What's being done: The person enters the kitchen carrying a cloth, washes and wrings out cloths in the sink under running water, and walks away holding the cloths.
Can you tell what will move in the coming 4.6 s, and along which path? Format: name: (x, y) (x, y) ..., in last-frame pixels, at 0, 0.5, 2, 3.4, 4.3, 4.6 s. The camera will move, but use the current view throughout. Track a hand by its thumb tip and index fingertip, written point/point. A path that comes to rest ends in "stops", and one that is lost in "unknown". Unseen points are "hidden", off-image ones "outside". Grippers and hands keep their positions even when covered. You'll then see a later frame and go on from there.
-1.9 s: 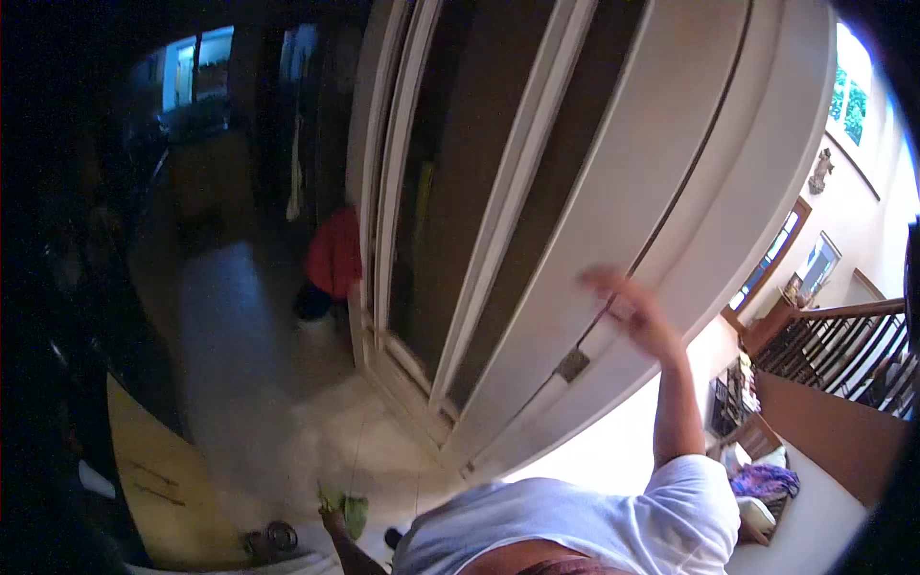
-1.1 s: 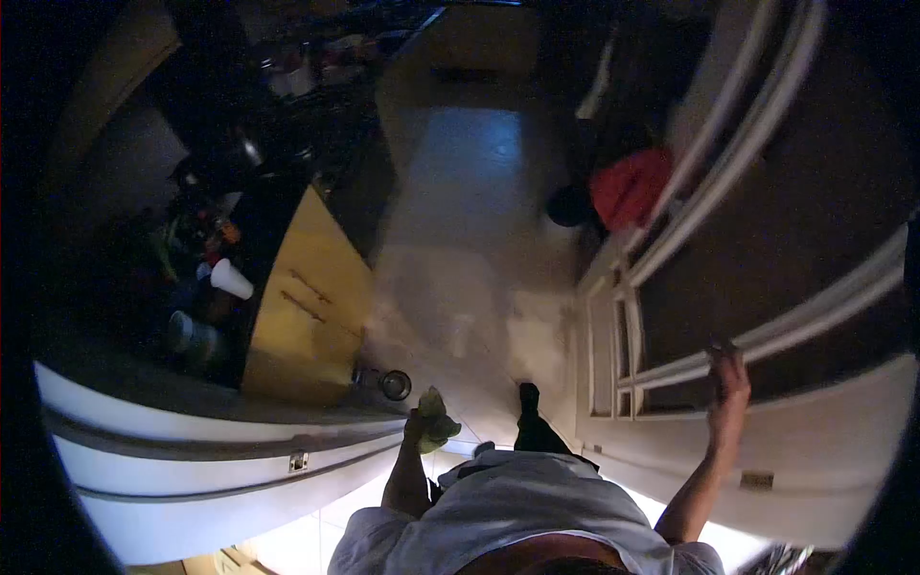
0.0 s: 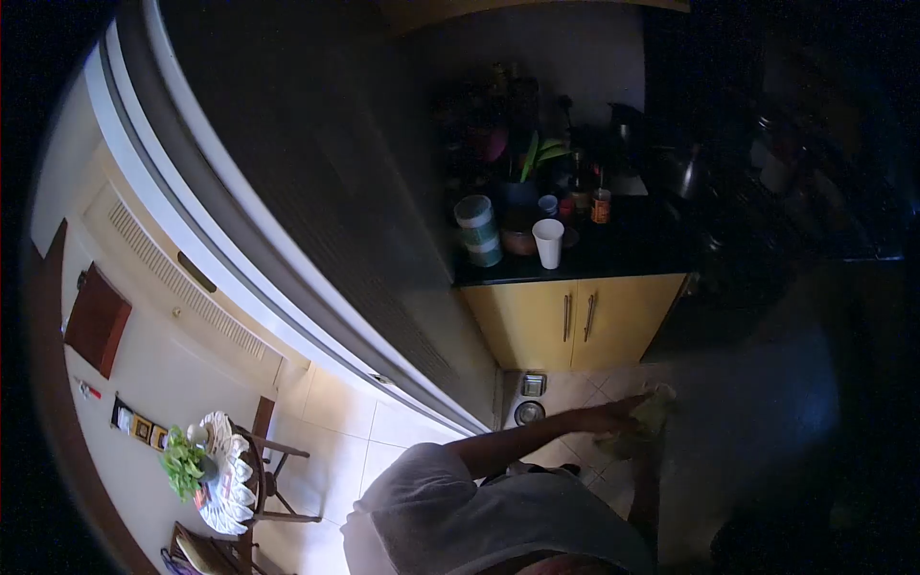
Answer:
light green cloth: (640, 421) (678, 392) (775, 402) hidden hidden hidden
darker green cloth: (640, 425) (678, 397) (774, 406) hidden hidden hidden
left hand: (631, 424)/(647, 399) (367, 131)/(354, 116) (541, 351)/(540, 324) (838, 362)/(835, 363) (901, 327)/(900, 327) (888, 329)/(885, 329)
right hand: (640, 434)/(648, 419) (690, 403)/(687, 394) (786, 401)/(783, 394) unknown

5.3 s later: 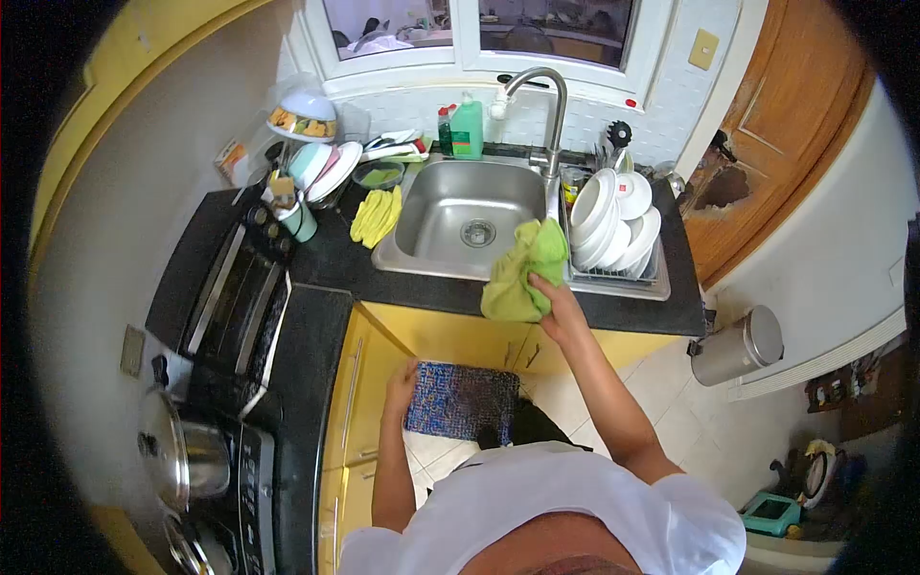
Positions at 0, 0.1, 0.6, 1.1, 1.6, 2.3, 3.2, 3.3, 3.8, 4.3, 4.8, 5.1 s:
light green cloth: (523, 270) (513, 229) (506, 194) (506, 194) (506, 194) (506, 194) (506, 194) (506, 194) (506, 194) (506, 194) (485, 240) (490, 242)
darker green cloth: (536, 263) (523, 223) (510, 200) (510, 200) (510, 200) (510, 200) hidden hidden hidden hidden (498, 255) (498, 266)
left hand: (416, 372)/(415, 362) (422, 330)/(421, 317) (448, 257)/(438, 240) (498, 163)/(502, 167) (495, 166)/(508, 166) (485, 160)/(499, 159) (488, 164)/(497, 163) (488, 167)/(496, 168) (497, 162)/(504, 164) (491, 186)/(491, 186) (458, 225)/(457, 221) (481, 198)/(485, 197)
right hand: (533, 275)/(528, 263) (519, 231)/(515, 223) (519, 158)/(529, 137) (529, 147)/(526, 146) (524, 167)/(527, 160) (528, 159)/(534, 148) (507, 157)/(508, 154) (500, 147)/(493, 152) (476, 140)/(471, 148) (494, 180)/(495, 175) (483, 269)/(483, 263) (491, 275)/(490, 278)

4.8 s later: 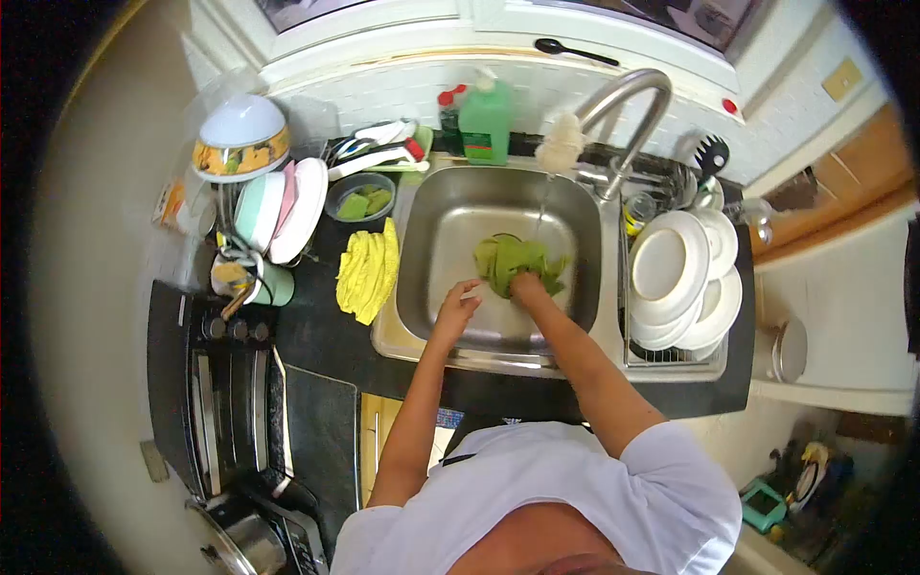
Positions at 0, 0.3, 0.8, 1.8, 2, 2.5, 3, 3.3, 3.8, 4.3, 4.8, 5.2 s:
light green cloth: (512, 262) (524, 301) (538, 297) (592, 228) (576, 215) (554, 207) (537, 202) (521, 218) (534, 200) (508, 227) (514, 221) (526, 229)
darker green cloth: (526, 269) (531, 315) stops
left hand: (481, 298)/(480, 283) (517, 269)/(520, 256) (551, 174)/(555, 188) (575, 209)/(576, 198) (527, 186)/(533, 182) (515, 185)/(522, 181) (525, 181)/(531, 184) (506, 196)/(526, 198) (544, 190)/(547, 178) (489, 196)/(506, 203) (517, 197)/(532, 211) (543, 185)/(537, 186)
right hand: (510, 297)/(508, 286) (525, 349)/(523, 344) (542, 239)/(532, 236) (580, 198)/(588, 198) (592, 203)/(566, 200) (578, 208)/(565, 206) (544, 181)/(540, 184) (513, 199)/(533, 194) (558, 196)/(549, 190) (522, 201)/(514, 194) (519, 188)/(521, 199) (541, 205)/(539, 196)

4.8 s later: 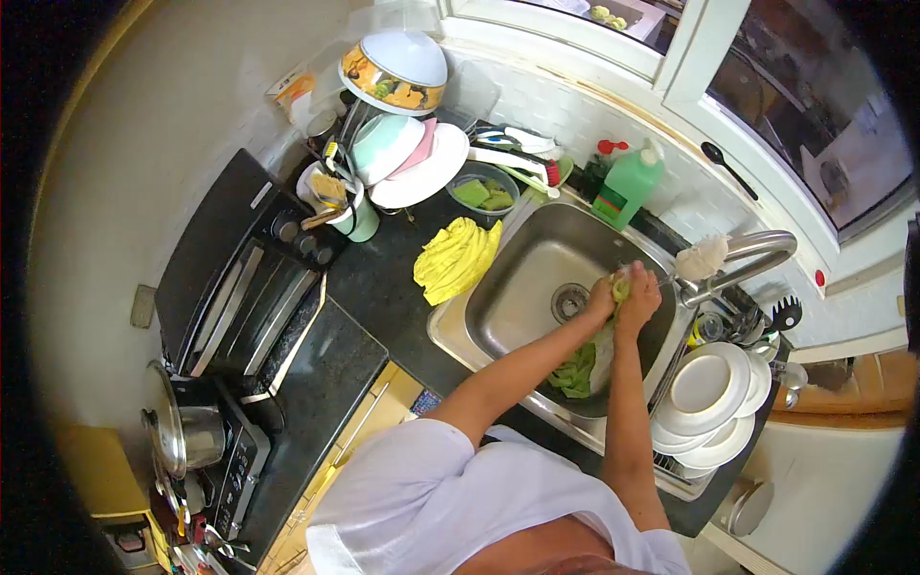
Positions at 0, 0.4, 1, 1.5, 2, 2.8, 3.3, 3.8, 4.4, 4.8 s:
light green cloth: (620, 292) (628, 306) (626, 280) (635, 321) (646, 284) (651, 310) (667, 309) (663, 307) (641, 308) (647, 311)
left hand: (625, 269)/(628, 286) (656, 274)/(650, 271) (615, 262)/(632, 272) (627, 311)/(624, 299) (614, 239)/(629, 241) (621, 269)/(619, 253) (618, 316)/(627, 277) (634, 288)/(651, 263) (616, 252)/(631, 265) (636, 249)/(653, 263)
right hand: (636, 265)/(631, 275) (644, 288)/(643, 278) (627, 274)/(631, 269) (658, 283)/(648, 284) (649, 280)/(642, 279) (641, 321)/(656, 297) (652, 293)/(667, 269) (654, 323)/(661, 304) (654, 304)/(633, 284) (648, 299)/(630, 284)

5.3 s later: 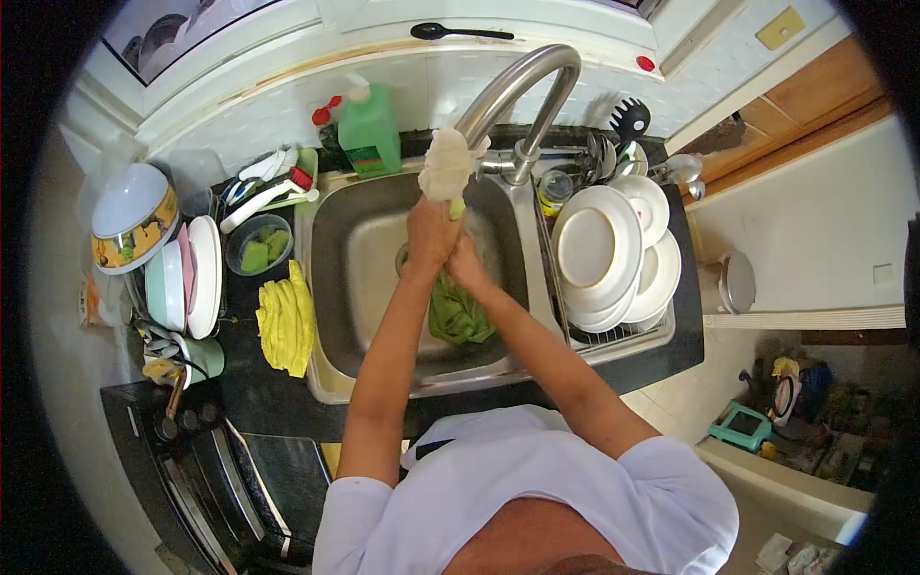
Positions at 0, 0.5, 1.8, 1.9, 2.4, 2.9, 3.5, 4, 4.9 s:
light green cloth: (451, 218) (468, 228) (440, 250) (445, 267) (438, 252) (402, 236) (430, 234) (433, 249) (436, 231)
left hand: (457, 210)/(452, 192) (482, 220)/(482, 206) (422, 250)/(409, 210) (441, 252)/(428, 209) (445, 229)/(434, 214) (354, 200)/(366, 189) (417, 204)/(437, 210) (437, 210)/(431, 200) (418, 203)/(429, 203)
right hand: (430, 247)/(438, 217) (473, 185)/(442, 186) (439, 224)/(445, 207) (429, 229)/(432, 209) (427, 213)/(433, 189) (430, 225)/(421, 207) (421, 202)/(428, 194) (437, 207)/(440, 182) (430, 218)/(437, 210)

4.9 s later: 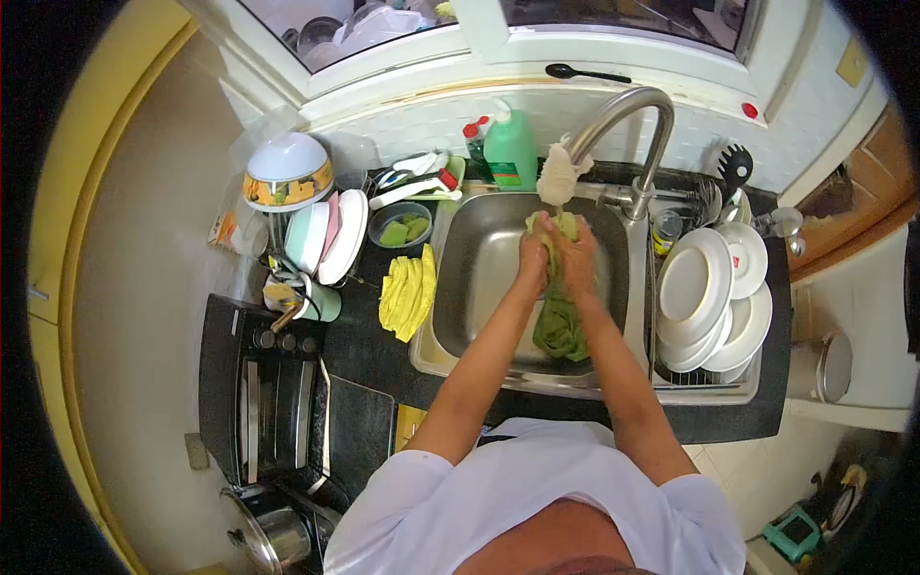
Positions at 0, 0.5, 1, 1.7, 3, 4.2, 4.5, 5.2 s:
light green cloth: (553, 241) (541, 248) (543, 237) (540, 284) (546, 248) (575, 264) (542, 256) (543, 215)
left hand: (542, 214)/(552, 217) (543, 227)/(537, 227) (528, 217)/(541, 232) (547, 263)/(549, 243) (551, 263)/(543, 221) (542, 242)/(556, 239) (546, 237)/(560, 237) (537, 217)/(539, 191)
right hand: (549, 228)/(557, 223) (550, 247)/(551, 226) (542, 207)/(540, 225) (532, 237)/(533, 236) (540, 241)/(541, 214) (526, 241)/(528, 242) (532, 224)/(542, 240) (541, 244)/(545, 232)

